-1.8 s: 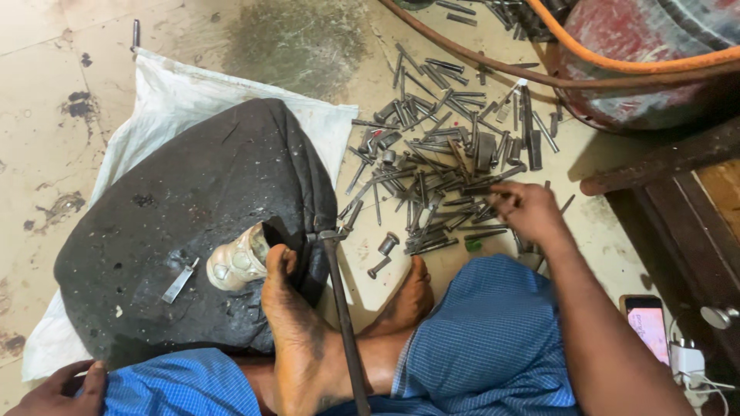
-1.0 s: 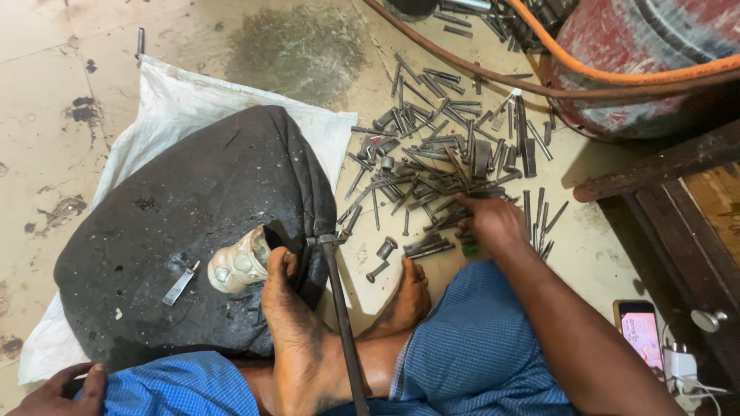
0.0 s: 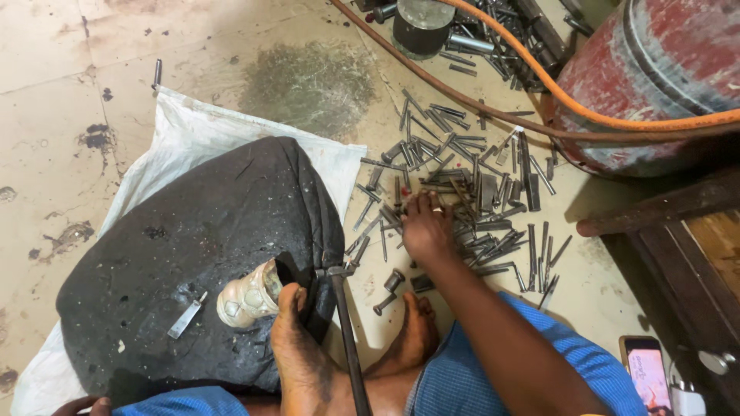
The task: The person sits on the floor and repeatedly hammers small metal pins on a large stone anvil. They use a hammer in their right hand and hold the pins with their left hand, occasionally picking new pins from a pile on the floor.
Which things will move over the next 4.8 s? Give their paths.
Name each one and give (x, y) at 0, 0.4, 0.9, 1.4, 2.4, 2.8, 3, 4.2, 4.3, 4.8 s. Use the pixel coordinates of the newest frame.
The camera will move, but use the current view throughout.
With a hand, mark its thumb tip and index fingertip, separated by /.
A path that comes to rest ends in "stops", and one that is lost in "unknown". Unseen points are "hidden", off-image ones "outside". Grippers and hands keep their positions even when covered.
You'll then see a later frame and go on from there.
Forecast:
hammer with dark handle: (349, 342) (349, 342) (347, 350) (348, 349) (352, 352) (362, 355) stops
left hand: (195, 311)/(216, 307) (288, 291)/(303, 294) (294, 293)/(306, 297) (317, 337)/(308, 327) (357, 397)/(347, 369) (372, 414)/(353, 374) (369, 401)/(356, 375) (362, 371)/(341, 361) stops
right hand: (399, 214)/(412, 191) (374, 267)/(372, 242) (344, 318)/(349, 293) (344, 321)/(351, 291) (346, 313)/(350, 291) (345, 314)/(351, 290) (347, 317)/(351, 292) stops

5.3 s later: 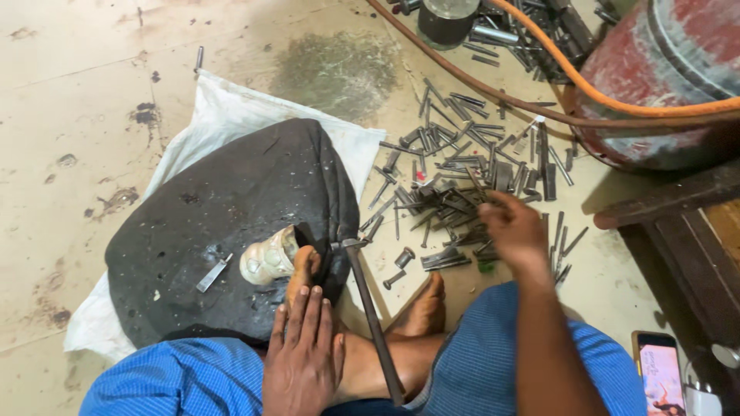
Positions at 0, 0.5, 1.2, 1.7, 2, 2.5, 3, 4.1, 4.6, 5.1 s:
embossed silver cup-shaped ornament: (272, 257) (272, 257) (272, 257) (272, 257) (272, 257) (272, 257) (272, 257) (254, 259) (209, 291) (216, 300)
short steel pin: (476, 186) (475, 183) (461, 202) (451, 215) (445, 223) (449, 229) (375, 228) hidden hidden hidden
left hand: (340, 336)/(325, 300) (319, 367)/(320, 334) (328, 363)/(324, 334) (329, 364)/(324, 335) (328, 362)/(323, 335) (329, 361)/(323, 335) (328, 364)/(317, 334) (220, 333)/(149, 314) (163, 312)/(149, 278) (229, 350)/(191, 280)
right hand: (478, 217)/(484, 200) (483, 203)/(489, 193) (473, 167)/(476, 156) (456, 238)/(464, 202) (449, 237)/(445, 199) (447, 239)/(448, 213) (363, 265)/(355, 237) (230, 289)/(235, 238) (190, 329)/(210, 265) (358, 293)/(370, 273)

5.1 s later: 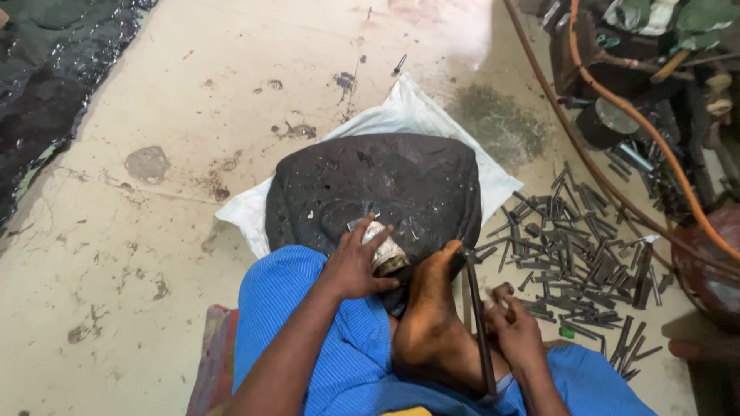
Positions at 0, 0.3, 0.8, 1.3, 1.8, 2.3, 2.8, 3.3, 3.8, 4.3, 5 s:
hammer with dark handle: (478, 317) (481, 320) (532, 302) (526, 300) stops
embossed silver cup-shaped ornament: (383, 248) (384, 249) (384, 245) (376, 238) (371, 236) (359, 205) (367, 211) (402, 236) (404, 240) (415, 238) (416, 238)
large black stone anvil: (375, 201) (375, 201) (375, 201) (386, 196) (380, 194) (382, 189) (385, 187) (388, 188) (383, 183) stops
white woven sack: (372, 185) (372, 185) (385, 184) (391, 179) (384, 179) (385, 172) stops
left hand: (392, 289)/(388, 224) (398, 261)/(379, 216) (283, 192)/(264, 192) (289, 206)/(277, 235) (275, 207)/(269, 225) (281, 153)/(274, 166) (354, 269)/(321, 211) (372, 261)/(333, 216) (410, 281)/(396, 202) (401, 272)/(425, 211) (406, 265)/(435, 208)
right hand: (487, 302)/(495, 291) (474, 301)/(478, 283) (519, 293)/(526, 276) (384, 265)/(364, 230) (378, 259)/(350, 231) (344, 237)/(341, 197) (360, 242)/(355, 208) (413, 260)/(391, 244) (452, 294)/(452, 298) (434, 335)/(438, 332) (441, 316)/(445, 327)

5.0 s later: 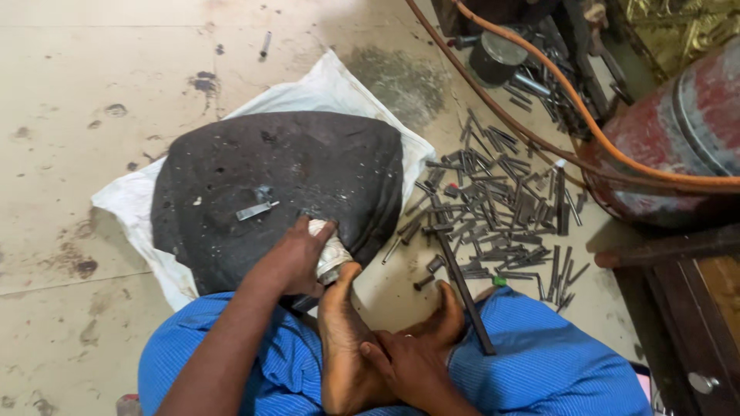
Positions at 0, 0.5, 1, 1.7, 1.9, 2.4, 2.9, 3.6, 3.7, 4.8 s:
hammer with dark handle: (462, 287) (462, 287) (462, 287) (459, 283) (457, 282) (429, 321) (402, 339) (418, 339) stops
left hand: (317, 295)/(332, 219) (318, 299)/(338, 217) (328, 295)/(332, 218) (310, 291)/(322, 219) (308, 289)/(319, 221) (303, 284)/(309, 222) (303, 287)/(302, 222) (216, 287)/(184, 267) (217, 284)/(186, 266) (225, 270)/(202, 265)
right hand: (365, 345)/(377, 349) (368, 346)/(375, 338) (371, 347)/(377, 336) (468, 309)/(479, 277) (467, 298)/(482, 266) (451, 347)/(441, 323) (419, 359)/(415, 334) (554, 250)/(552, 240) (555, 251)/(552, 243) (575, 255)/(570, 249)

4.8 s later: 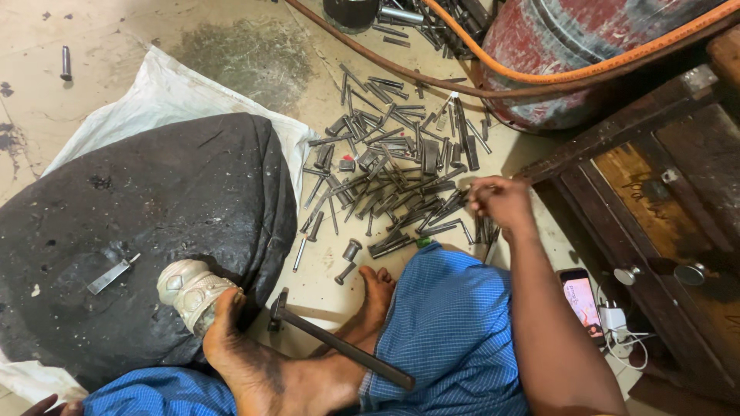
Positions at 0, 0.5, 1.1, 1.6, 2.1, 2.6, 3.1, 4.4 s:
hammer with dark handle: (338, 344) (338, 344) (338, 344) (338, 344) (330, 338) (337, 317) (418, 238) (318, 290)
thin steel punch: hidden hidden (438, 206) hidden hidden hidden hidden (42, 341)
left hand: (95, 354)/(67, 358) (75, 360)/(49, 365) (72, 362)/(43, 365) (154, 369)/(111, 350) (221, 299)/(239, 294) (217, 298)/(228, 294) (197, 306)/(215, 293) (59, 346)/(58, 334)
right hand: (481, 190)/(475, 184) (412, 221)/(400, 211) (426, 210)/(421, 202) (355, 301)/(351, 303) (312, 368)/(314, 349) (330, 326)/(315, 300) (382, 259)/(395, 222) (299, 292)/(288, 281)

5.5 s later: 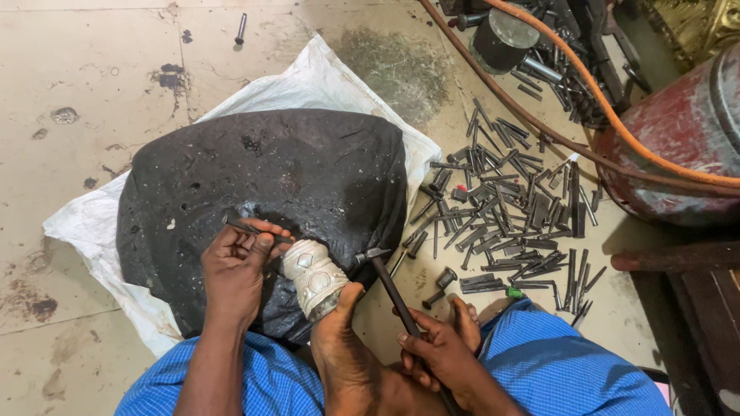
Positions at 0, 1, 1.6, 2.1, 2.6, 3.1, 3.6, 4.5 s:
hammer with dark handle: (408, 324) (417, 280) (430, 288) (419, 259) (380, 256) (349, 256) (429, 233) (407, 235)
thin steel punch: (257, 230) (267, 235) (279, 246) (283, 241) (283, 240) (289, 239) (271, 235) (290, 232)
left hand: (270, 234)/(268, 229) (280, 242)/(282, 238) (286, 252)/(289, 251) (293, 253)/(290, 248) (292, 252)/(287, 250) (294, 253)/(292, 246) (274, 245)/(282, 240) (285, 245)/(295, 241)
right hand: (403, 338)/(397, 312) (427, 317)/(424, 282) (442, 335)/(436, 290) (444, 319)/(436, 259) (411, 308)/(390, 255) (393, 309)/(366, 258) (455, 288)/(445, 247) (439, 282)/(424, 230)

